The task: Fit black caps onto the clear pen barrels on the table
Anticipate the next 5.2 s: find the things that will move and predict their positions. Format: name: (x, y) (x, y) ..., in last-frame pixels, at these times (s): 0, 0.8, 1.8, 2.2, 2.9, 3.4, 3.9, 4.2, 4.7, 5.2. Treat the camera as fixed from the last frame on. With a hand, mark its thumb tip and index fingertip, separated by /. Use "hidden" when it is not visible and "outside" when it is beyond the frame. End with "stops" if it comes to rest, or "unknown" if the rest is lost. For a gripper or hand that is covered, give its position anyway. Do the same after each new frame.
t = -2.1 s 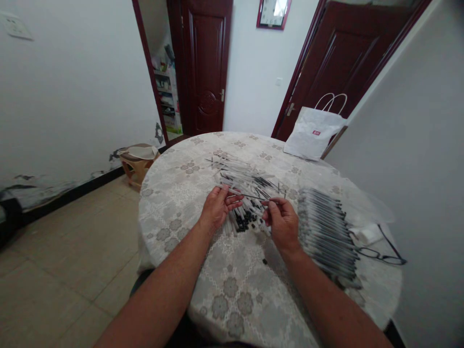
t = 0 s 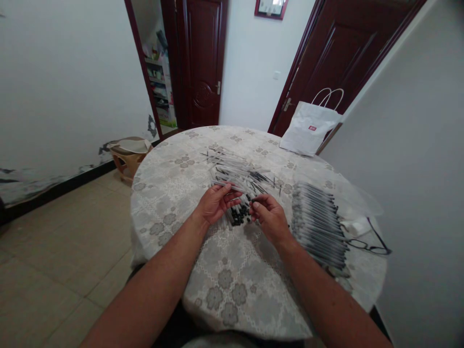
clear pen barrel: (231, 189) (236, 192) (237, 195) (238, 195) (237, 194) (237, 194) (238, 193) (243, 192) (247, 199) (287, 190)
left hand: (232, 186)/(233, 186) (238, 191)/(239, 190) (242, 194)/(243, 192) (242, 195)/(243, 193) (242, 195)/(243, 193) (242, 195)/(243, 194) (244, 196)/(244, 195) (237, 189)/(237, 188) (245, 194)/(243, 192) (254, 219)/(259, 217)
right hand: (254, 203)/(255, 201) (255, 201)/(256, 198) (259, 201)/(256, 202) (261, 200)/(255, 211) (256, 205)/(255, 206) (257, 205)/(255, 209) (255, 203)/(253, 211) (255, 201)/(253, 207) (263, 209)/(261, 209) (293, 199)/(290, 196)

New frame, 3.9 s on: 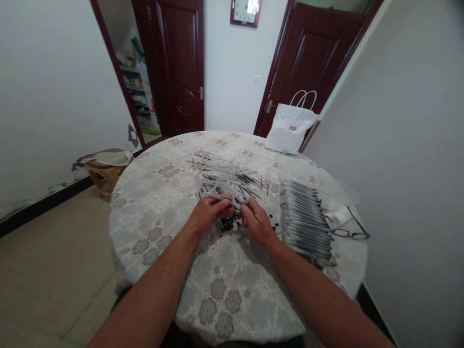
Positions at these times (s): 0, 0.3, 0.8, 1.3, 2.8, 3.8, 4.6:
clear pen barrel: (224, 199) (229, 198) (234, 204) (272, 191) (264, 196) (241, 204) (240, 205)
left hand: (230, 202)/(231, 200) (223, 195)/(223, 193) (231, 199)/(230, 197) (243, 223)/(248, 220) (238, 205)/(238, 200) (228, 198)/(222, 196) (228, 197)/(226, 197)
right hand: (242, 207)/(241, 215) (242, 205)/(241, 212) (251, 212)/(248, 213) (278, 199)/(275, 196) (275, 210)/(273, 207) (262, 216)/(258, 214) (258, 214)/(255, 215)

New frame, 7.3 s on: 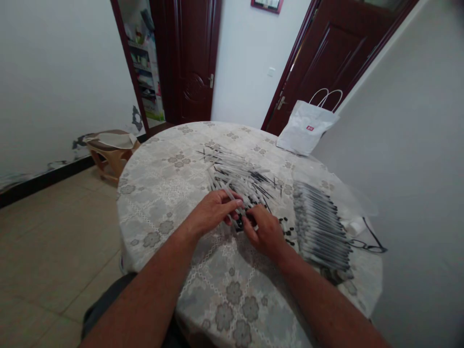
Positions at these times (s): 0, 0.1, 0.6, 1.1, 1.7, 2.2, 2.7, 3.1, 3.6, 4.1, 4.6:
clear pen barrel: (234, 200) (233, 199) (215, 185) (213, 188) (215, 186) (224, 194) (226, 194) (228, 196) (230, 198) (231, 199) (233, 202)
thin black ink refill: hidden hidden (249, 200) (258, 201) (250, 200) (247, 206) hidden hidden hidden hidden hidden
small black pen cap: hidden hidden hidden hidden hidden hidden (254, 220) (252, 213) (252, 207) (252, 207) hidden
left hand: (243, 201)/(243, 202) (242, 198)/(241, 202) (226, 188)/(222, 183) (219, 182)/(217, 187) (220, 182)/(216, 188) (231, 190)/(230, 194) (231, 190)/(228, 195) (234, 195)/(230, 194) (241, 200)/(235, 199) (243, 202)/(239, 201) (245, 205)/(240, 205)
right hand: (247, 217)/(246, 218) (248, 216)/(246, 216) (250, 209)/(252, 208) (274, 204)/(271, 213) (275, 206)/(272, 217) (257, 213)/(257, 215) (255, 220)/(257, 221) (253, 217)/(252, 216) (252, 211)/(253, 208) (252, 212)/(253, 209) (253, 216)/(254, 213)

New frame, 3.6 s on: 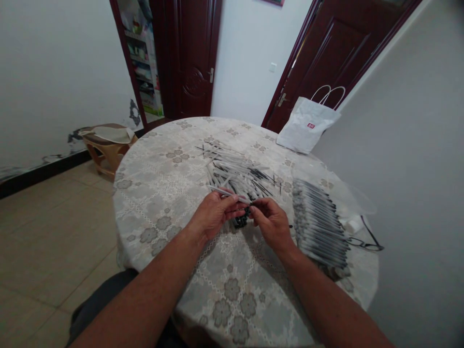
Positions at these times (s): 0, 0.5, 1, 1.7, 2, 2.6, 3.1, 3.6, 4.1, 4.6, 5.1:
clear pen barrel: (229, 194) (230, 196) (233, 199) (235, 200) (232, 199) (232, 198) (234, 196) (264, 188) (259, 192) (256, 194) (253, 186)
left hand: (241, 197)/(235, 195) (243, 199)/(238, 198) (245, 202)/(239, 201) (248, 204)/(241, 203) (246, 204)/(241, 204) (246, 203)/(238, 201) (244, 199)/(239, 200) (242, 198)/(238, 197) (242, 205)/(240, 205) (244, 208)/(243, 207) (248, 211)/(250, 207)
right hand: (251, 208)/(253, 205) (252, 209)/(252, 206) (253, 213)/(253, 210) (256, 212)/(253, 223) (252, 214)/(250, 215) (252, 210)/(250, 222) (253, 210)/(251, 221) (266, 202)/(265, 198) (261, 209)/(262, 207) (259, 210)/(259, 209) (249, 207)/(252, 208)

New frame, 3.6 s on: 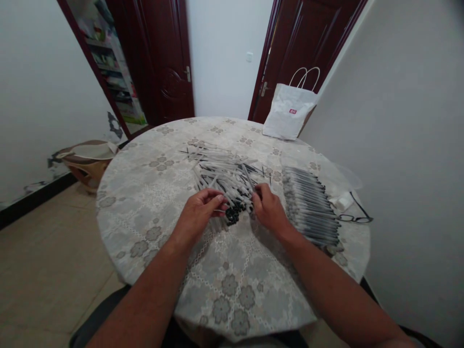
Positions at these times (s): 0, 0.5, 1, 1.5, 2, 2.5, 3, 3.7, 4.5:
clear pen barrel: (250, 183) (247, 187) (244, 189) (238, 183) (237, 185) (233, 193) (226, 193) (224, 198) (220, 197)
left hand: (226, 196)/(224, 196) (228, 203)/(227, 203) (230, 206)/(230, 205) (235, 209)/(237, 204) (231, 207)/(236, 205) (216, 195)/(219, 189) (202, 188)/(205, 185) (208, 189)/(210, 185) (213, 188)/(213, 184)
right hand: (254, 195)/(252, 191) (251, 203)/(252, 201) (249, 205)/(250, 204) (236, 204)/(240, 204) (238, 202)/(242, 201) (243, 201)/(243, 200) (244, 204)/(241, 202) (241, 210)/(237, 205) (234, 207)/(234, 210)

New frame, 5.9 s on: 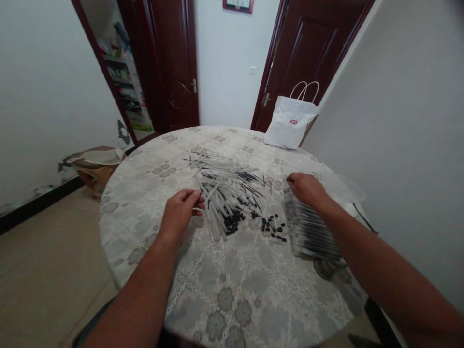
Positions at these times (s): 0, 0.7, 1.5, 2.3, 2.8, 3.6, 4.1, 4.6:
clear pen barrel: hidden (205, 197) (202, 195) (203, 197) (195, 196) (197, 198) (214, 205) (203, 192)
thin black ink refill: hidden hidden hidden (251, 203) (230, 198) (228, 202) hidden hidden
left hand: (203, 192)/(203, 196) (206, 197)/(207, 200) (204, 192)/(205, 198) (206, 195)/(205, 197) (201, 191)/(199, 195) (204, 194)/(201, 196) (223, 208)/(217, 205) (198, 192)/(197, 193)
right hand: (290, 183)/(288, 183) (233, 227)/(239, 231) (267, 196)/(265, 197) (263, 208)/(265, 209) (246, 205)/(247, 208) (243, 207)/(245, 211) (238, 203)/(234, 203) (239, 234)/(237, 234)

